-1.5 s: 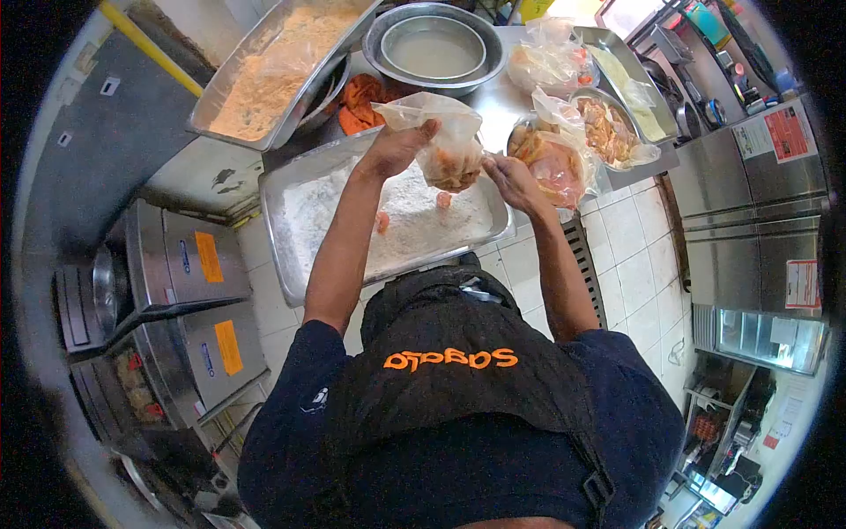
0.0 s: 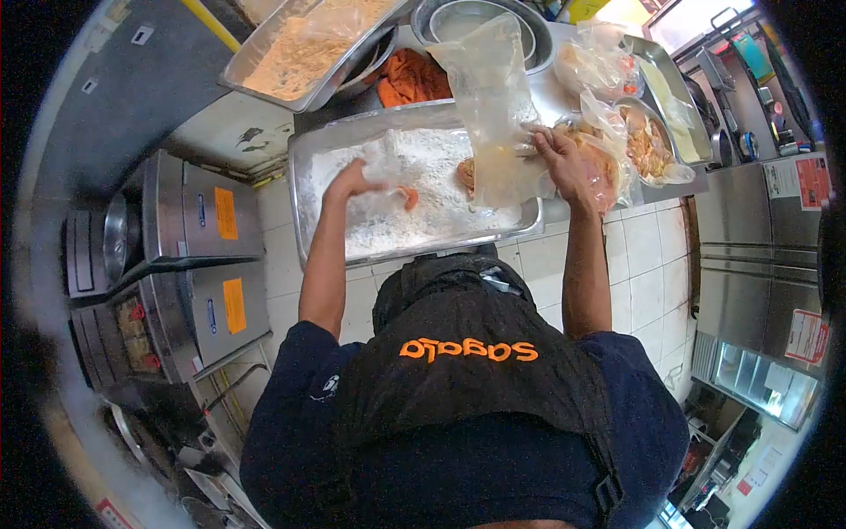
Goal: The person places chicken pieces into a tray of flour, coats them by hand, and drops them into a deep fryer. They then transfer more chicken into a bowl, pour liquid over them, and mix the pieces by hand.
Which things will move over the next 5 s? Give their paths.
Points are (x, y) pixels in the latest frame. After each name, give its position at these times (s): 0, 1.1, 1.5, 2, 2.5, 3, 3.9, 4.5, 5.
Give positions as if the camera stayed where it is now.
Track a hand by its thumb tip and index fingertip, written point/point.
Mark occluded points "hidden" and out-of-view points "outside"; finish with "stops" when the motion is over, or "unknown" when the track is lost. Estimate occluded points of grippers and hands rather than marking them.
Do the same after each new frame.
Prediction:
large clear plastic bag: (492, 116) (517, 124) (536, 138) (571, 114) (689, 43) (607, 55) (586, 66) (593, 71) (601, 66)
left hand: (382, 179)/(363, 157) (372, 206)/(363, 188) (426, 201)/(421, 186) (436, 208)/(431, 193) (462, 171)/(453, 159) (504, 185)/(486, 178) (505, 197)/(483, 191) (517, 224)/(494, 215) (474, 348)/(479, 336)
right hand: (536, 139)/(528, 133) (551, 150)/(535, 142) (566, 167)/(555, 149) (596, 164)/(592, 140) (712, 55)/(702, 43) (620, 33)/(619, 34) (576, 70)/(576, 71) (611, 74)/(605, 62) (572, 207)/(542, 194)

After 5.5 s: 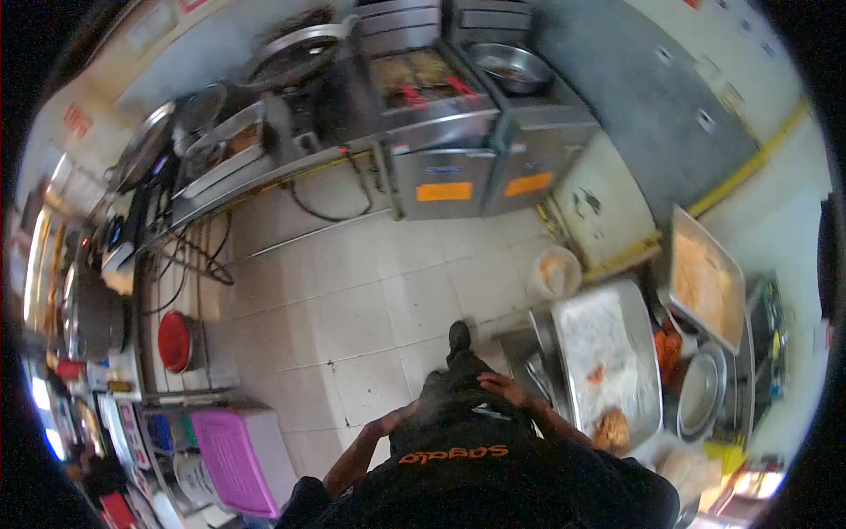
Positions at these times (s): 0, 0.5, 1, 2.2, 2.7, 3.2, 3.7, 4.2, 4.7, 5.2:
left hand: (416, 407)/(429, 402) (380, 313)/(363, 310) (370, 260)/(371, 268) (384, 411)/(392, 406) (443, 494)/(446, 489) outside outside outside outside outside
right hand: (489, 392)/(477, 383) (465, 259)/(471, 248) (491, 278)/(485, 279) (341, 444)/(345, 442) (407, 523)/(417, 515) outside outside outside outside outside

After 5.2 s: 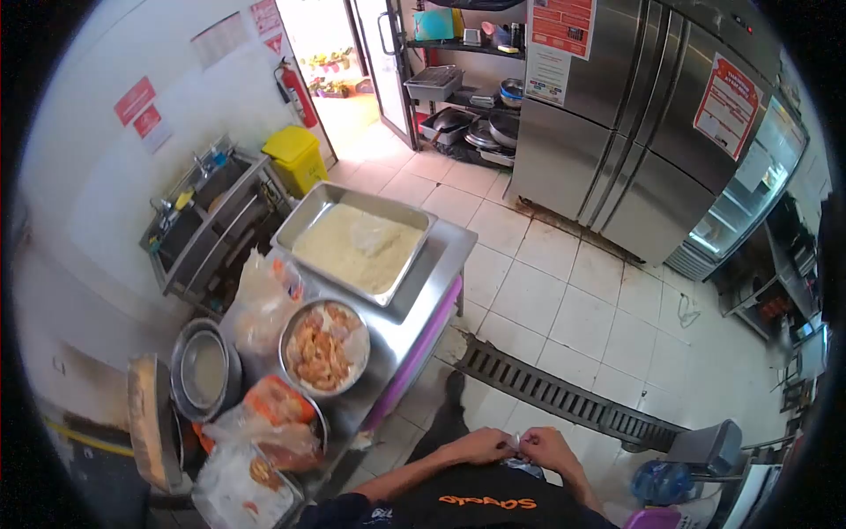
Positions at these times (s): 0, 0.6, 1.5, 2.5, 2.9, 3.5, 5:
clear disposable plastic glove: (514, 446) (534, 282) (544, 144) (465, 87) (461, 74) (472, 62) (469, 63)
left hand: (514, 454)/(504, 449) (540, 290)/(536, 286) (544, 141)/(536, 148) (462, 87)/(463, 93) (463, 73)/(463, 77) (470, 58)/(470, 61) (463, 59)/(462, 61)
right hand: (519, 447)/(525, 445) (545, 294)/(549, 296) (548, 143)/(550, 153) (469, 84)/(469, 89) (466, 72)/(468, 77) (476, 63)/(478, 67) (471, 68)/(473, 69)

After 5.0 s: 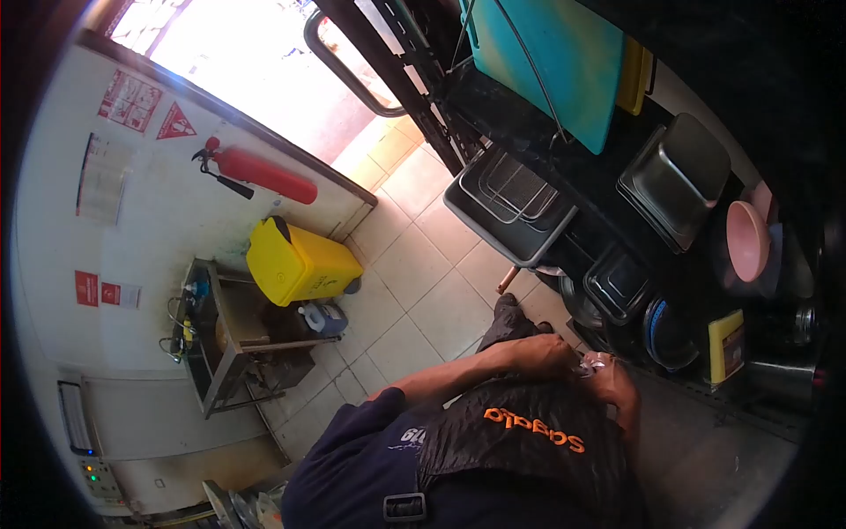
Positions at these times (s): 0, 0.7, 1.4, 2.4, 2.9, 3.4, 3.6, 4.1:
clear disposable plastic glove: (586, 364) (557, 371) (535, 260) (514, 268) (528, 269) (546, 299) (513, 330) (519, 352)
empty steel mixing bowl: (675, 333) (675, 333) (675, 333) (673, 341) (687, 352) (686, 358) (677, 352) (613, 314)
left hand: (565, 375)/(565, 367) (538, 381)/(532, 383) (486, 225)/(493, 208) (481, 234)/(474, 223) (496, 234)/(494, 222) (528, 249)/(534, 252) (543, 266)/(542, 279) (569, 312)/(574, 318)
right hand: (581, 378)/(589, 373) (607, 364)/(609, 354) (611, 383)/(617, 365) (660, 331)/(670, 329) (686, 340)/(689, 338) (705, 381)/(706, 375) (702, 375)/(696, 374) (599, 373)/(605, 359)

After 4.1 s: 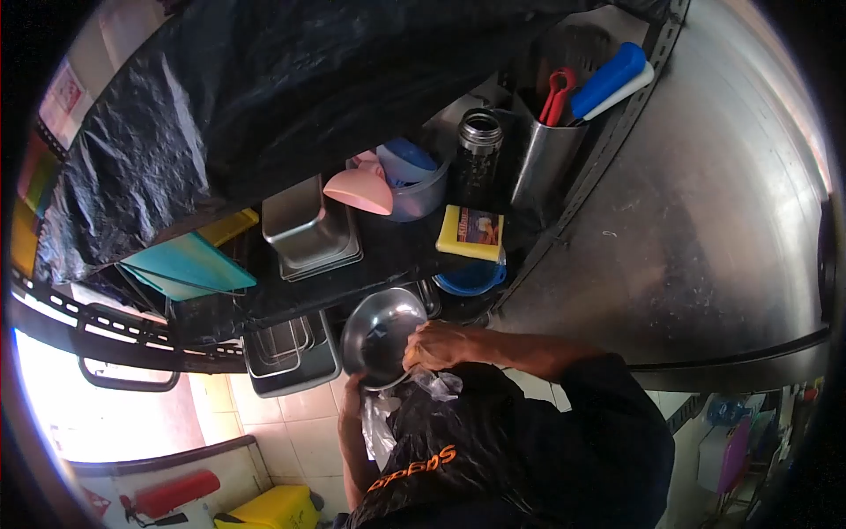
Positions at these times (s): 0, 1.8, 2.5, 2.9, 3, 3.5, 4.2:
clear disposable plastic glove: (377, 426) outside (673, 499) (703, 495) (707, 494) (706, 506) (687, 514)
empty steel mixing bowl: (383, 337) outside outside (689, 528) (694, 524) outside outside
left hand: (363, 372)/(377, 367) outside (661, 526)/(654, 524) (701, 513)/(697, 508) (708, 510)/(702, 505) (709, 521)/(701, 514) (681, 527)/(679, 524)
right hand: (420, 375)/(412, 364) (411, 521)/(395, 484) outside outside outside outside outside

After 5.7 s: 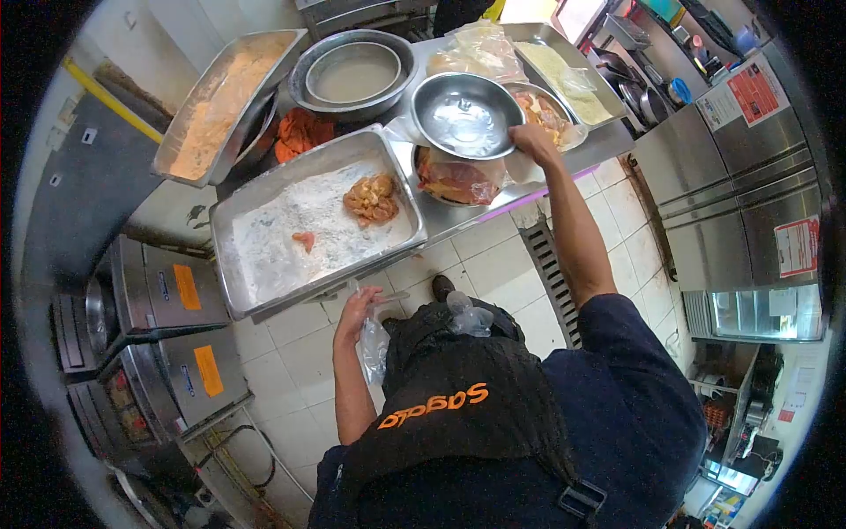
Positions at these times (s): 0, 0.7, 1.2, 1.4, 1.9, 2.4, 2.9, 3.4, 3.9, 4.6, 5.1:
clear disposable plastic glove: (374, 344) (382, 331) (379, 331) (376, 337) (331, 311) (283, 324) (276, 368) (301, 404) (295, 427) (309, 428) (283, 412)
small white plastic cup: (521, 165) (530, 171) (465, 153) (380, 94) (317, 88) (317, 88) hidden hidden hidden hidden hidden
left hand: (372, 290)/(381, 292) (383, 272)/(392, 276) (378, 272)/(386, 277) (367, 277)/(374, 285) (288, 294)/(278, 280) (246, 343)/(228, 341) (248, 413)/(244, 419) (305, 398)/(292, 411) (310, 441)/(307, 446) (332, 432)/(328, 431) (321, 416)/(318, 414)
right hand: (514, 132)/(519, 140) (515, 118)/(523, 144) (494, 148)/(462, 126) (396, 95)/(363, 72) (360, 302)/(341, 284) (322, 303)/(303, 280) (285, 330)/(292, 327) (292, 405)/(300, 392) (297, 419)/(288, 407) (310, 408)/(317, 412) (281, 396)/(278, 405)

